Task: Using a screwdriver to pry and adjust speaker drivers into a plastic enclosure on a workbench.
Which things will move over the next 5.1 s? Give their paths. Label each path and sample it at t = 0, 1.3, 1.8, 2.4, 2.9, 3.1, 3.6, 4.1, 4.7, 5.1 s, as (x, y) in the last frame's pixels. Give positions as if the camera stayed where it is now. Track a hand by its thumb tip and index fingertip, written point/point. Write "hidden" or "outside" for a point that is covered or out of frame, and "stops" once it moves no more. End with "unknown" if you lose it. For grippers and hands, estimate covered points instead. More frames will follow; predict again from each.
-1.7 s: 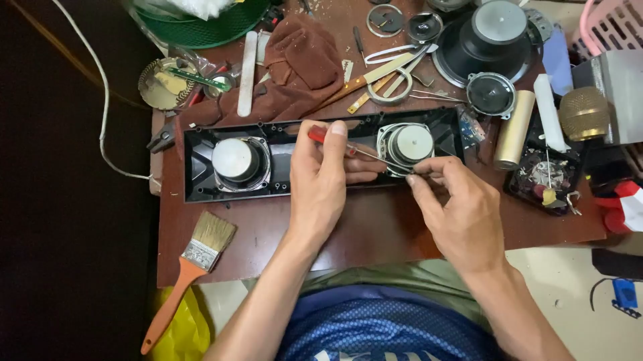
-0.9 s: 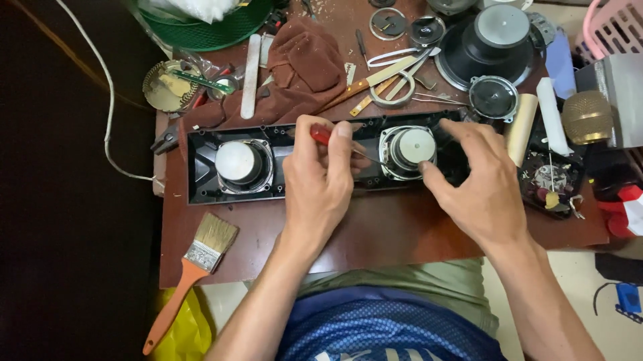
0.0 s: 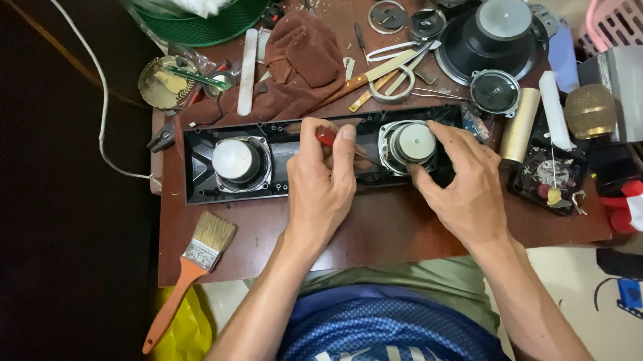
black plastic speaker enclosure with drivers: (323, 153) (324, 154) (323, 155) (322, 157) (322, 157) (322, 156) (324, 153) (320, 134) (314, 110) (314, 112)
red-handled screwdriver: (345, 146) (379, 163) (382, 166) (385, 175) (381, 168) (368, 161) (352, 201) (315, 171) (314, 145) (313, 150)
left hand: (349, 131)/(341, 141) (367, 158)/(380, 171) (366, 160)/(370, 171) (378, 168)/(385, 181) (380, 158)/(376, 153) (364, 148)/(359, 145) (367, 196)/(361, 199) (334, 166)/(338, 175) (330, 143)/(333, 145) (334, 146)/(340, 146)
right hand: (413, 167)/(430, 125) (416, 168)/(430, 121) (416, 166)/(427, 120) (416, 171)/(429, 122) (412, 166)/(427, 121) (435, 150)/(449, 110) (445, 139)/(460, 117) (461, 123)/(464, 124) (444, 126)/(455, 112) (461, 125)/(465, 103)

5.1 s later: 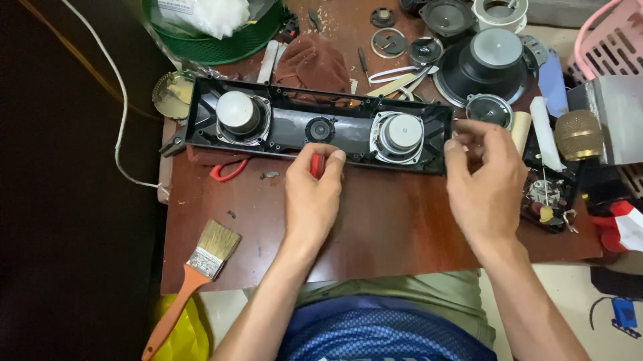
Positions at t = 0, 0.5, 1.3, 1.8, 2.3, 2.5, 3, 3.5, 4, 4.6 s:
red-handled screwdriver: (318, 162) (356, 185) (349, 171) (355, 199) (358, 201) (359, 203) (356, 204) (363, 205) (360, 205) (378, 194)
left hand: (338, 159)/(343, 159) (390, 185)/(386, 191) (346, 143)/(354, 173) (348, 204)/(362, 194) (361, 204)/(366, 197) (363, 206)/(368, 199) (360, 210)/(364, 203) (367, 208)/(371, 199) (365, 208)/(368, 203) (382, 195)/(381, 189)
right hand: (456, 143)/(460, 123) (392, 196)/(388, 188) (411, 190)/(404, 192) (410, 187)/(409, 183) (411, 184)/(412, 178) (412, 185)/(411, 176) (412, 185)/(407, 177) (415, 187)/(405, 178) (410, 181)/(399, 172) (441, 161)/(430, 108)

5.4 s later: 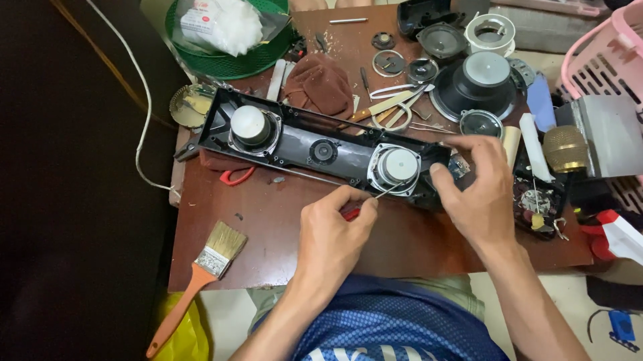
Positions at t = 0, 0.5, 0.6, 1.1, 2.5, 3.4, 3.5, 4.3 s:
red-handled screwdriver: (370, 203) (367, 204) (364, 205) (347, 147) (352, 158) stops
left hand: (372, 205)/(373, 202) (370, 205)/(373, 203) (367, 206)/(370, 205) (348, 170)/(360, 152) (357, 174)/(362, 159) stops
right hand: (438, 167)/(446, 143) (405, 187)/(403, 182) (406, 187)/(404, 184) (403, 180)/(411, 176) (398, 182)/(404, 179) (397, 183)/(402, 180) (397, 183)/(403, 181) (381, 185)/(378, 183)

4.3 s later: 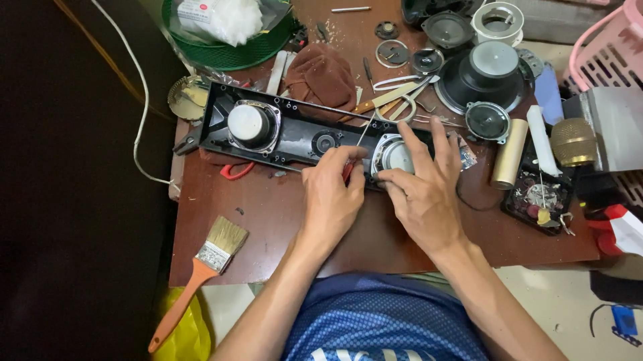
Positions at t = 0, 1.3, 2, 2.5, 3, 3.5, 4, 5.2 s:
red-handled screwdriver: (355, 152) (347, 216) (327, 187) (331, 181) (332, 183) (337, 185) (338, 186) (327, 176)
left hand: (360, 170)/(367, 154) (346, 222)/(350, 217) (311, 172)/(318, 175) (316, 169)/(319, 169) (321, 170)/(323, 168) (336, 180)/(335, 173) (339, 181)/(338, 175) (321, 170)/(323, 166)
right hand: (385, 181)/(381, 178) (393, 199)/(381, 195) (392, 209)/(387, 198) (389, 207)/(405, 198) (381, 209)/(391, 202) (387, 204)/(396, 200) (392, 201)/(403, 198) (383, 205)/(399, 200)

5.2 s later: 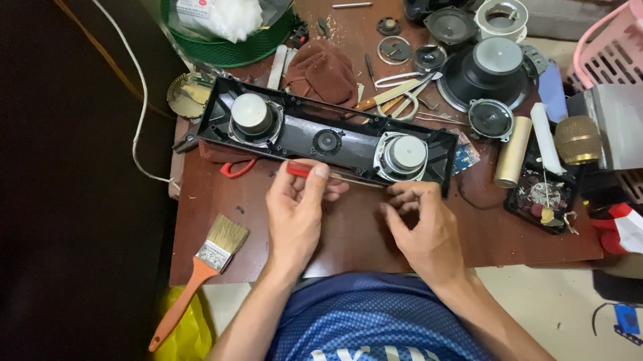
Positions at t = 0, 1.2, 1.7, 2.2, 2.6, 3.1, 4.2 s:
red-handled screwdriver: (328, 174) (343, 146) (346, 146) (360, 147) (371, 159) (358, 191) (325, 179)
left hand: (322, 168)/(324, 164) (344, 138)/(343, 140) (348, 140)/(344, 141) (372, 149)/(363, 144) (379, 168)/(374, 157) (363, 198)/(369, 185) (330, 179)/(322, 170)
right hand: (385, 204)/(401, 198) (400, 176)/(416, 137) (402, 175)/(416, 137) (399, 173)/(417, 136) (396, 174)/(419, 138) (392, 172)/(421, 139) (398, 172)/(428, 139)

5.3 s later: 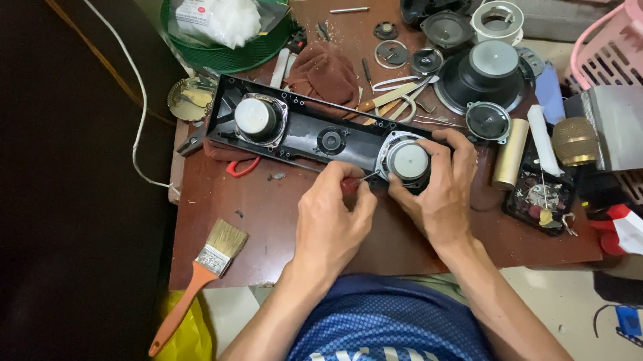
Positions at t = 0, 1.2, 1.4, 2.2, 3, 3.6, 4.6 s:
black plastic speaker enclosure with drivers: (332, 137) (330, 137) (330, 137) (332, 136) (333, 130) (346, 114) (345, 114)
red-handled screwdriver: (356, 183) hidden hidden (355, 176) (282, 157) (299, 129) (356, 155)
left hand: (362, 186)/(360, 177) (365, 193)/(369, 187) (375, 181)/(358, 186) (359, 185)/(350, 179) (317, 160)/(307, 167) (326, 137)/(317, 143) (377, 171)/(356, 140)
right hand: (393, 176)/(421, 143) (394, 176)/(421, 148) (394, 176)/(422, 147) (400, 178)/(424, 138) (402, 176)/(428, 142) (406, 165)/(434, 130) (410, 168)/(439, 133)

